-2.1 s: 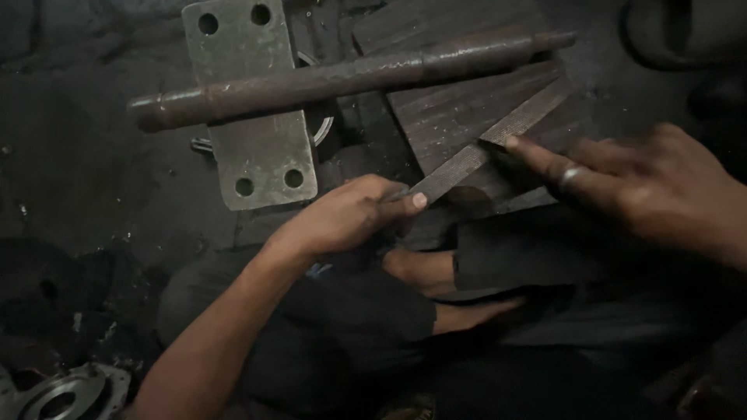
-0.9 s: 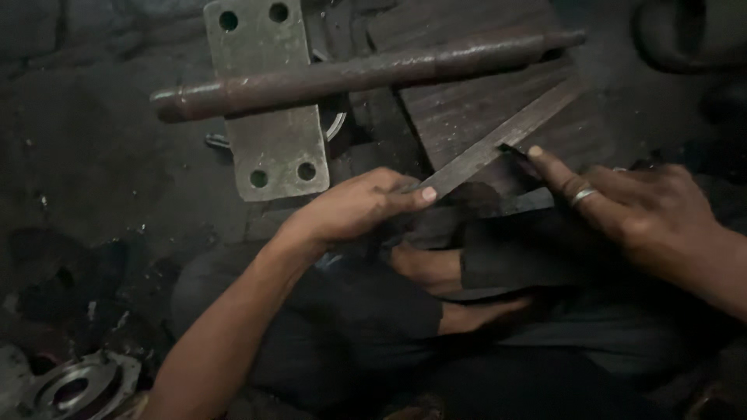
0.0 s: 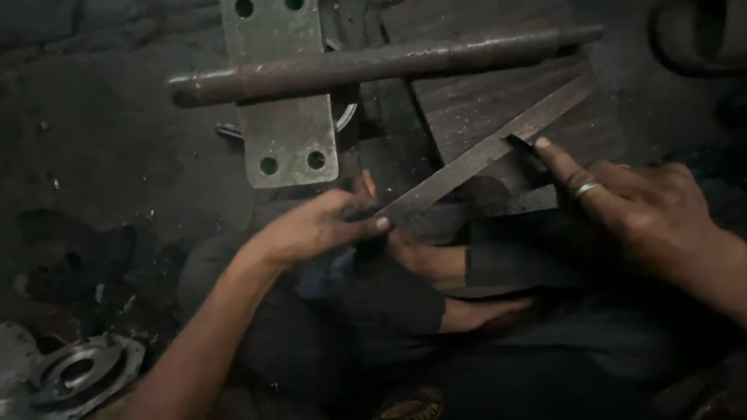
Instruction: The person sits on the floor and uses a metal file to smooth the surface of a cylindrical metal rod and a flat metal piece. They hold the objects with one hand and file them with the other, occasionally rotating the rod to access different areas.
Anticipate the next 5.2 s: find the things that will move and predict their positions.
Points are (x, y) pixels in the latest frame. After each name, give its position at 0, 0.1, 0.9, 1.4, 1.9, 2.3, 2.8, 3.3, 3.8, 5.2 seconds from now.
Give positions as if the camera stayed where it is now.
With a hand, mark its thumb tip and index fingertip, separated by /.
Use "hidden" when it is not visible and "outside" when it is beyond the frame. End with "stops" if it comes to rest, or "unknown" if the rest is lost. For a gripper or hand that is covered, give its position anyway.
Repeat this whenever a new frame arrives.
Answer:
long flat metal file: (483, 154) (484, 155) (474, 156) (474, 157) (474, 154) (478, 153) (502, 167) (504, 169) stops
small dark metal blade: (535, 156) (539, 152) (445, 238) (437, 231) (422, 226) (421, 226) (445, 234) (473, 240) (467, 236) (515, 246)
left hand: (395, 222)/(387, 233) (392, 226)/(392, 235) (402, 234)/(408, 240) (402, 231)/(406, 242) (404, 228)/(409, 242) (406, 229)/(405, 244) (418, 238)/(418, 247) (418, 239)/(410, 252) (419, 238)/(418, 239) (419, 243)/(410, 253)
right hand: (598, 187)/(554, 154) (591, 187)/(552, 149) (494, 266)/(455, 240) (493, 254)/(442, 233) (489, 247)/(428, 227) (485, 247)/(426, 226) (503, 254)/(461, 236) (519, 268)/(486, 250) (527, 264)/(480, 244) (547, 267)/(517, 240)

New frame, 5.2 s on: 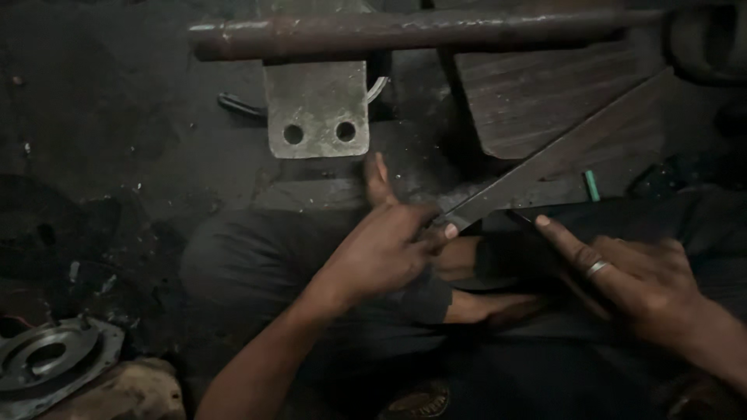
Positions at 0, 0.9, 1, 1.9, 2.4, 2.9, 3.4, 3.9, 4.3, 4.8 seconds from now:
small dark metal blade: (542, 238) (554, 185) (547, 181) (537, 176) (537, 175) (563, 190) (556, 190) (560, 194) (559, 196) (567, 187)
left hand: (454, 230)/(438, 241) (451, 222)/(428, 239) (451, 222)/(430, 238) (446, 224)/(427, 245) (442, 232)/(434, 232) (444, 228)/(427, 241) (443, 227)/(432, 237) (439, 229)/(421, 241) (435, 235)/(423, 239) (434, 233)/(423, 233)
right hand: (571, 260)/(546, 232) (629, 213)/(569, 189) (631, 208)/(562, 187) (617, 198)/(554, 181) (611, 195)/(550, 173) (625, 219)/(581, 194) (628, 224)/(571, 194) (622, 226)/(574, 197) (621, 229)/(576, 202) (599, 233)/(586, 184)

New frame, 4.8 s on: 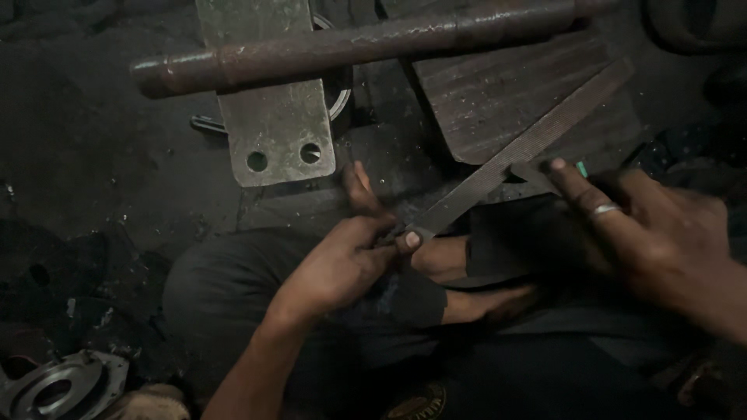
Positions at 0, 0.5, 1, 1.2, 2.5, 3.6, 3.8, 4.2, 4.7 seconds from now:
small dark metal blade: (542, 178) (540, 183) (538, 182) (530, 186) (530, 187) (524, 186) (529, 188) (518, 188) (520, 186)
left hand: (406, 241)/(398, 239) (406, 239)/(403, 247) (401, 240)/(404, 221) (407, 243)/(399, 243) (418, 242)/(406, 261) (417, 241)/(414, 251) (420, 242)/(411, 255) (426, 243)/(415, 255) (431, 242)/(413, 266)
right hand: (579, 223)/(559, 175) (595, 224)/(555, 175) (596, 220)/(554, 185) (597, 222)/(545, 189) (583, 209)/(538, 188) (586, 213)/(530, 189) (591, 215)/(534, 191) (594, 219)/(535, 194) (601, 210)/(533, 192)

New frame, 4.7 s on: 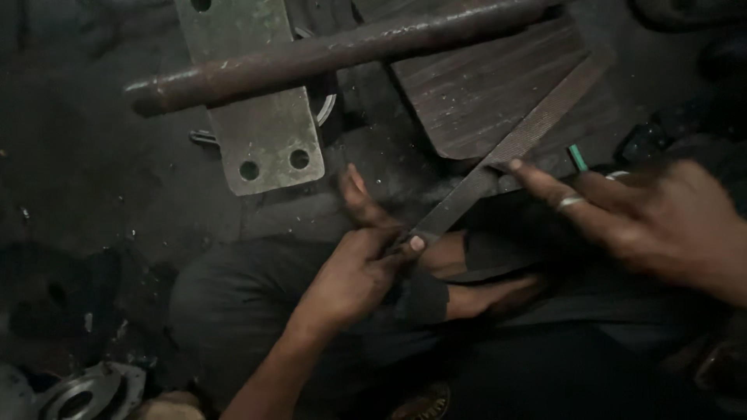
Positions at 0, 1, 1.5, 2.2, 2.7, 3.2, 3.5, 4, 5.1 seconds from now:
long flat metal file: (509, 148) (504, 151) (522, 126) (480, 139) (436, 166) (444, 168) (440, 163) (441, 162) (436, 157)
small dark metal blade: (514, 176) (553, 175) (651, 170) (575, 147) (540, 112) (536, 116) (529, 109) (537, 111) (517, 112)
left hand: (423, 238)/(409, 263) (420, 251)/(412, 254) (398, 274)/(405, 258) (393, 250)/(383, 233) (353, 256)/(353, 276) (354, 259)/(351, 280) (356, 259)/(359, 278) (353, 257)/(355, 277) (349, 251)/(355, 259)
right hand: (597, 196)/(526, 182) (612, 193)/(561, 158) (667, 208)/(651, 150) (584, 178)/(579, 122) (595, 143)/(548, 102) (611, 137)/(548, 109) (603, 139)/(544, 109) (606, 127)/(547, 104) (586, 119)/(521, 106)

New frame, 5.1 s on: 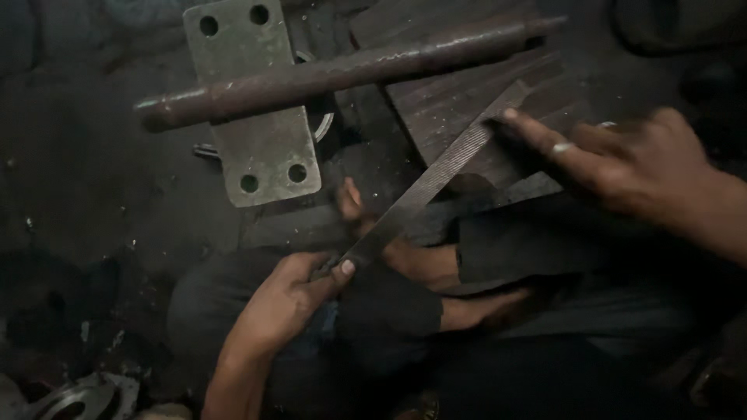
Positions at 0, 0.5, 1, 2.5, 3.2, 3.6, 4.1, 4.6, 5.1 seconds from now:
long flat metal file: (435, 177) (433, 176) (431, 180) (429, 179) (428, 179) (426, 178) stops
small dark metal blade: (514, 135) (512, 132) (512, 120) (552, 101) (544, 103) stops
left hand: (351, 266)/(357, 273) (352, 267)/(361, 272) (352, 266)/(357, 274) (347, 269)/(350, 288) (346, 268)/(344, 294) (342, 268)/(343, 290) (330, 257)/(334, 268) (332, 254)/(319, 285) (334, 253)/(327, 281)
right hand: (579, 144)/(517, 131) (569, 141)/(515, 123) (543, 151)/(514, 100) (569, 130)/(569, 83) (565, 136)/(554, 87) (604, 112)/(550, 89) (609, 105)/(543, 93) (619, 90)/(542, 88) (604, 105)/(539, 87)

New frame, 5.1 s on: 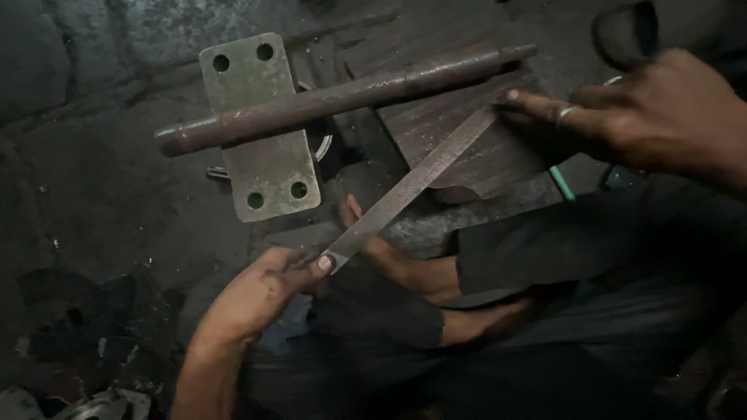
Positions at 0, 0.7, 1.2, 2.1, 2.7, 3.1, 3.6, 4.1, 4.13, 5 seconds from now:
long flat metal file: (411, 184) (407, 186) (409, 187) (409, 186) (419, 191) (423, 181) (401, 201) (398, 200) stops
small dark metal blade: (518, 115) (509, 111) (512, 116) (519, 116) (613, 117) (629, 120) (564, 143) (507, 127) (504, 125) (489, 135)
left hand: (329, 259)/(324, 285) (330, 261)/(328, 287) (333, 262)/(329, 287) (332, 262)/(328, 289) (339, 296)/(328, 280) (332, 321)/(324, 302) (340, 299)/(333, 301) (327, 291)/(328, 312) (326, 291)/(328, 310) (322, 285)/(314, 319)
right hand: (578, 117)/(516, 103) (575, 111)/(511, 102) (575, 117)/(513, 107) (577, 118)/(522, 107) (642, 146)/(612, 116) (628, 154)/(624, 109) (576, 162)/(567, 127) (532, 153)/(507, 107) (530, 152)/(505, 106) (550, 141)/(497, 123)

